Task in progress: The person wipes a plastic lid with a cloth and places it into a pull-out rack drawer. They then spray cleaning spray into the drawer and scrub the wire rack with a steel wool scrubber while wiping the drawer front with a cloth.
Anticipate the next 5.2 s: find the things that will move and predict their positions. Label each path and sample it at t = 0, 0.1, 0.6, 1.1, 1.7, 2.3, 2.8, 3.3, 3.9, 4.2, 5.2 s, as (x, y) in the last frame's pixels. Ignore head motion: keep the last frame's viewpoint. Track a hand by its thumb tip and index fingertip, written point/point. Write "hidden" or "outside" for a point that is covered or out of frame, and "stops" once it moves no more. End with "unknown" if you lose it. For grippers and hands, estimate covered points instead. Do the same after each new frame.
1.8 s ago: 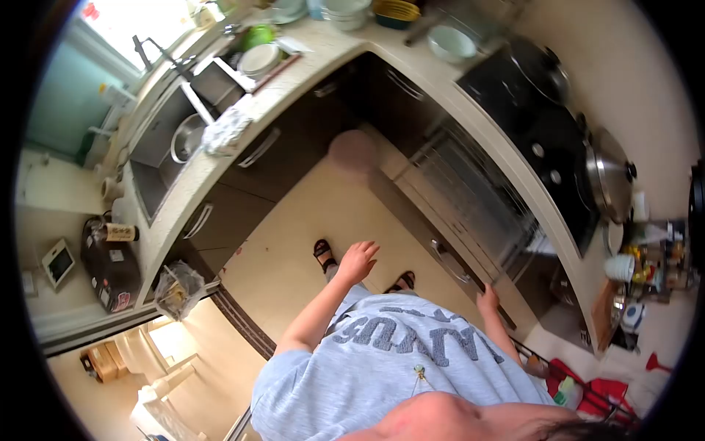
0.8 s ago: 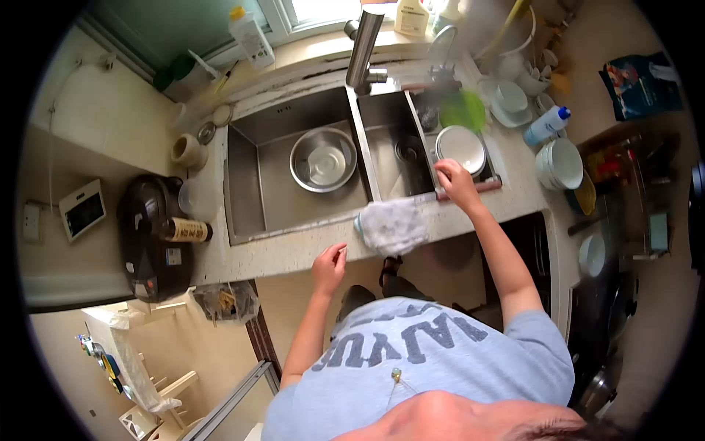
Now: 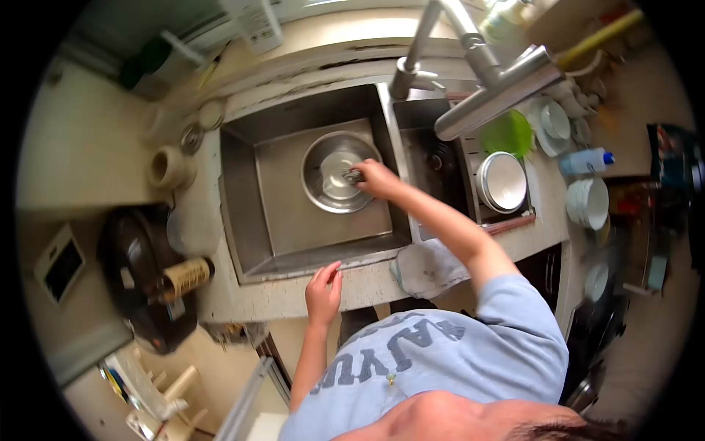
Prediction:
green plastic lid: (506, 132) (506, 132) (506, 132) (506, 132) (509, 110) (424, 173) (411, 177) (396, 185) (388, 189) (371, 204) (389, 266)
small white cloth: hidden hidden hidden hidden hidden (556, 142) (522, 126) (434, 181) (448, 193) (429, 216) (471, 320)
steel wool scrubber: (352, 175) (357, 161) (332, 176) (336, 181) (336, 181) (336, 181) (336, 181) (336, 181) hidden hidden hidden
left hand: (339, 274)/(338, 265) (333, 276)/(333, 267) (318, 266)/(319, 259) (378, 241)/(378, 234) (409, 228)/(409, 221) (408, 178)/(415, 175) (401, 189)/(402, 184) (391, 206)/(390, 198) (369, 225)/(378, 212) (354, 236)/(338, 209) (392, 311)/(384, 286)
right hand: (358, 185)/(353, 170) (361, 172)/(357, 162) (336, 192)/(331, 179) (532, 149)/(534, 149) (534, 127)/(538, 122) (489, 194)/(483, 184) (517, 124)/(518, 121) (424, 173)/(427, 168) (436, 172)/(417, 169) (420, 191)/(405, 186) (428, 284)/(436, 275)

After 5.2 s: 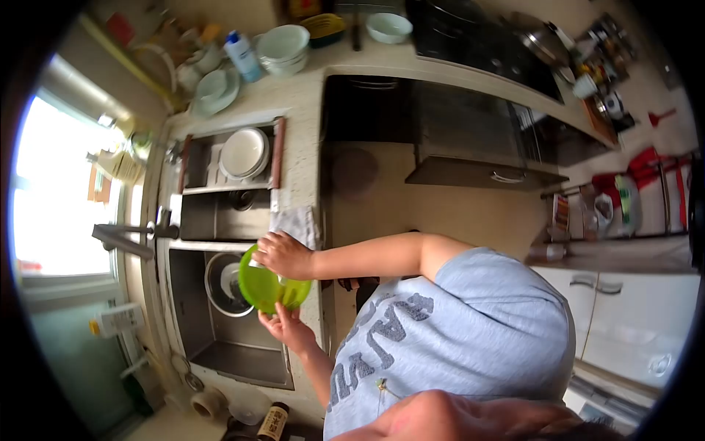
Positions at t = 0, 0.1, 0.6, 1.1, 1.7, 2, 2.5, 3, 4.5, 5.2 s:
green plastic lid: (272, 282) (282, 264) (447, 226) (460, 209) (458, 182) (454, 183) (439, 168) (440, 150) (444, 129) hidden
small white cloth: (260, 255) (309, 260) (497, 200) (502, 163) (492, 108) (480, 137) (463, 139) (467, 145) (472, 184) (462, 145)
pull-out drawer with empty wire rack: (471, 138) (471, 138) (471, 138) (482, 134) (489, 109) stops
pull-out drawer holding bowls and containers: hidden hidden hidden hidden hidden (470, 123) (460, 134) (458, 138) (458, 154) (453, 137)
left hand: (277, 303)/(263, 300) (287, 292)/(270, 289) (439, 233)/(428, 224) (450, 212)/(442, 203) (451, 188)/(444, 183) (447, 192)/(439, 188) (432, 176)/(426, 173) (434, 154)/(428, 152) (431, 143)/(429, 139) (441, 200)/(438, 199)
right hand: (263, 267)/(258, 258) (303, 276)/(299, 265) (490, 195)/(490, 196) (497, 162)/(494, 161) (492, 106)/(486, 105) (478, 134)/(475, 135) (463, 135)/(460, 137) (466, 145)/(464, 145) (468, 187)/(465, 188) (461, 142)/(457, 142)

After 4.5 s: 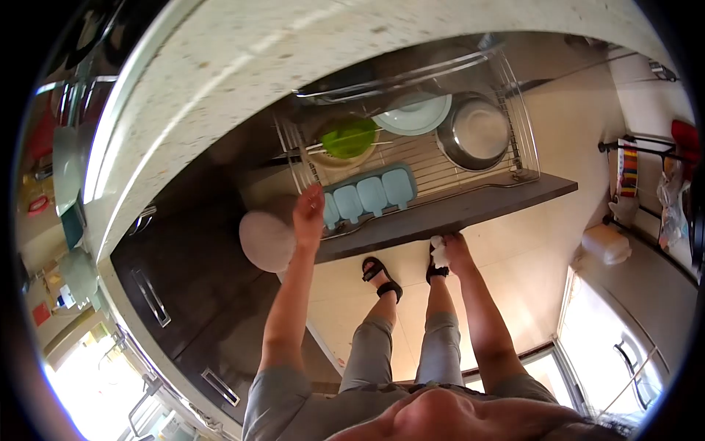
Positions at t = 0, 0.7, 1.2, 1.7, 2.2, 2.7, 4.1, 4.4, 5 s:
small white cloth: (438, 251) (420, 138) (412, 128) (443, 72) (438, 127) (462, 304) outside (372, 353) (339, 165)
pull-out drawer with empty wire rack: (388, 82) (388, 82) (388, 82) (388, 82) (409, 82) (413, 166) (420, 195) stops
pull-out drawer holding bowls and containers: (413, 160) (397, 118) (386, 117) (396, 130) (396, 130) hidden hidden hidden hidden
left hand: (321, 199)/(317, 188) (341, 348)/(341, 337) (328, 365)/(330, 355) (306, 411)/(304, 398) (313, 425)/(310, 414) (289, 421)/(282, 395) outside (356, 435)/(327, 407) (358, 409)/(355, 400)
right hand: (442, 234)/(437, 234) (420, 122)/(411, 125) (409, 113)/(406, 117) (453, 43)/(430, 41) (451, 99)/(425, 102) (470, 284)/(473, 278) outside (381, 360)/(388, 349) (345, 172)/(340, 168)

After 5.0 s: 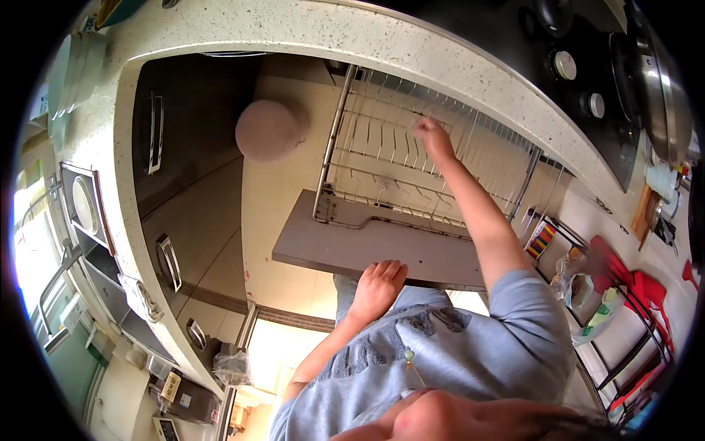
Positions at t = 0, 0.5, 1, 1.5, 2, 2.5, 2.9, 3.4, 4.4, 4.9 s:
small white cloth: (419, 125) (408, 156) (402, 131) (384, 120) (394, 138) (392, 137) (363, 96) (337, 99) (374, 179) (211, 256)
steel wool scrubber: hidden hidden hidden hidden hidden hidden hidden hidden (122, 327) (135, 287)
left hand: (400, 281)/(401, 272) (399, 280)/(400, 271) (397, 281)/(399, 270) (319, 246)/(315, 240) (320, 133)/(337, 145) (331, 129)/(352, 142) (305, 168)/(314, 164) (275, 223)/(288, 222) (139, 330)/(138, 326) (147, 275)/(138, 272)
right hand: (421, 132)/(416, 126) (415, 151)/(407, 149) (413, 137)/(403, 134) (384, 116)/(381, 114) (396, 140)/(391, 138) (395, 140)/(391, 137) (367, 97)/(366, 85) (334, 102)/(333, 100) (369, 180)/(373, 169) (197, 246)/(209, 246)

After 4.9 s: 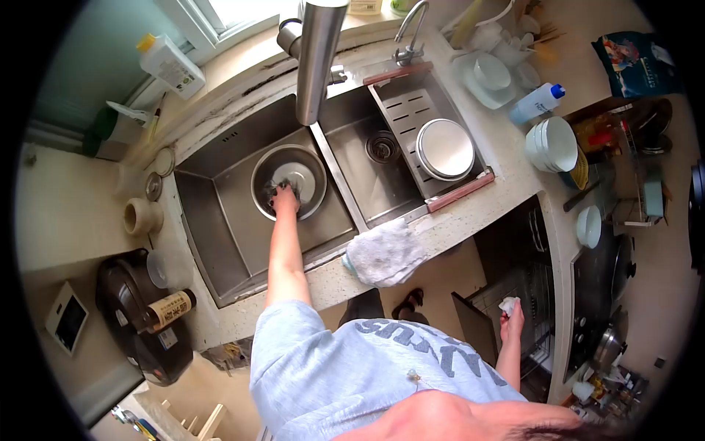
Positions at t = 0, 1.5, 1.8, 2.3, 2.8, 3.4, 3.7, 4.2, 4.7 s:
small white cloth: (508, 305) (430, 244) (419, 245) (419, 264) (502, 292) hidden hidden hidden hidden
steel wool scrubber: (277, 193) (269, 169) (269, 183) (380, 254) (535, 342) (547, 355) (543, 348) (529, 304) (526, 305)
left hand: (296, 203)/(286, 185) (276, 173)/(265, 157) (266, 186)/(266, 168) (255, 190)/(255, 177) (516, 333)/(518, 315) (545, 342)/(541, 347) (537, 335)/(532, 340) (501, 312)/(509, 304) (503, 310)/(502, 308)
right hand: (519, 300)/(510, 302) (439, 234)/(426, 227) (422, 232)/(412, 227) (425, 261)/(409, 245) (501, 303)/(500, 294) (539, 351)/(531, 346) (533, 348)/(530, 342) (519, 308)/(524, 303) (517, 310)/(519, 304)

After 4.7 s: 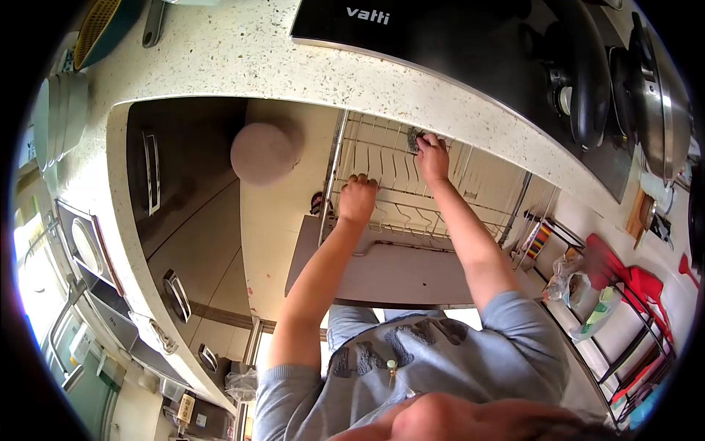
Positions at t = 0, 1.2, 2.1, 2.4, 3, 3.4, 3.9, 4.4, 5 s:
steel wool scrubber: (416, 140) (428, 139) (403, 147) (412, 142) (421, 134) (415, 136) (414, 153) (395, 116) (360, 132)
left hand: (376, 189)/(369, 188) (374, 190)/(370, 189) (375, 190)/(369, 186) (376, 192)/(371, 188) (373, 193)/(371, 190) (373, 192)/(371, 189) (373, 190)/(370, 187) (357, 206)/(358, 197) (341, 276)/(341, 256)
right hand: (422, 150)/(418, 138) (430, 151)/(422, 137) (409, 150)/(401, 141) (416, 149)/(411, 139) (422, 146)/(418, 133) (416, 141)/(416, 130) (415, 160)/(415, 145) (400, 125)/(394, 108) (356, 141)/(357, 130)

